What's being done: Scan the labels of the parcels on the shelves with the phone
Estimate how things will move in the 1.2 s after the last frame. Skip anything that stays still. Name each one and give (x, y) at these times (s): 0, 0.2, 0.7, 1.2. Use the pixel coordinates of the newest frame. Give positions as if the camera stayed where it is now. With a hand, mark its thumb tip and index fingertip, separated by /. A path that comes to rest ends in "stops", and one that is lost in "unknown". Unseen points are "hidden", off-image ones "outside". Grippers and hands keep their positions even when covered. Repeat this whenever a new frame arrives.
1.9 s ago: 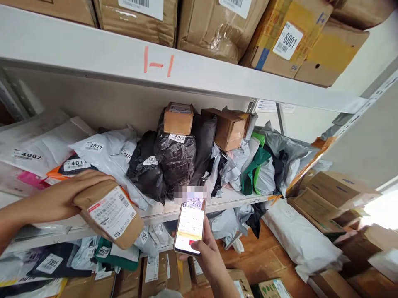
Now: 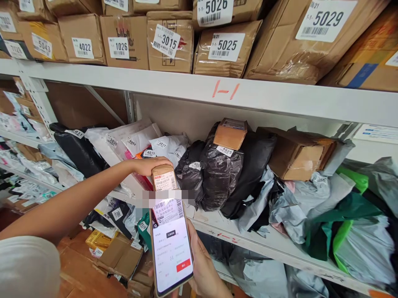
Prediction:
smartphone: (171, 246) (171, 245) (182, 235) (204, 235)
taped cardboard box with red-topped label: (165, 184) (165, 183) (165, 189) (166, 192)
right hand: (191, 231)/(171, 218) (193, 232)/(173, 217) (181, 262)/(189, 214) (219, 246)/(201, 222)

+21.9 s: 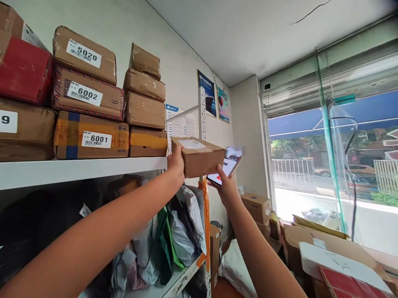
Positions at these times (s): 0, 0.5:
smartphone: (225, 167) (202, 147)
long brown cardboard box: (198, 156) (184, 148)
left hand: (184, 145)/(183, 153) (180, 155)/(175, 155)
right hand: (217, 164)/(222, 160) (194, 148)/(198, 145)

